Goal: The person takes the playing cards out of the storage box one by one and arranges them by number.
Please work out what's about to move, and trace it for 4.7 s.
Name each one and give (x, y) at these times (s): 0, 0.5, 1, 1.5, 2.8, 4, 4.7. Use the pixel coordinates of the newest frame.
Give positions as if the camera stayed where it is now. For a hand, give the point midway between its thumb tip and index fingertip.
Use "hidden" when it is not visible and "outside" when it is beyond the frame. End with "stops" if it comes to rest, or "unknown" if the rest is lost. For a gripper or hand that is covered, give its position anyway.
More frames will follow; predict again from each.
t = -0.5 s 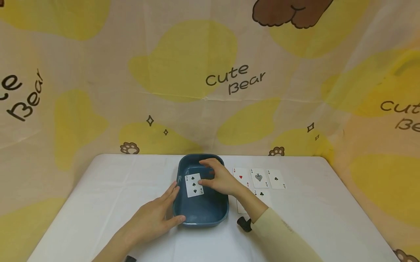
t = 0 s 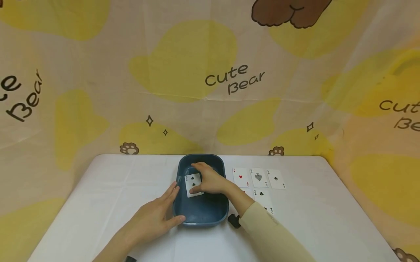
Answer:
three of spades playing card: (194, 185) (194, 185) (194, 185) (194, 185) (194, 186) (201, 180) (212, 184)
right hand: (188, 178) (188, 183) (189, 184) (189, 185) (187, 187) (195, 182) (206, 185)

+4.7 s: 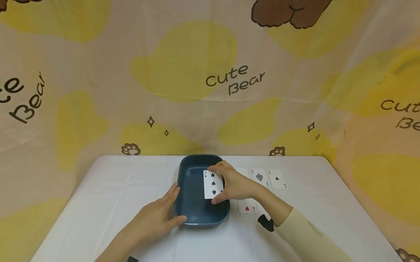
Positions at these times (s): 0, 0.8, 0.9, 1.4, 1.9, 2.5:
three of spades playing card: (213, 184) (237, 198) (240, 201) (249, 216) (251, 225) (251, 230)
right hand: (207, 186) (230, 200) (233, 203) (242, 219) (245, 228) (244, 232)

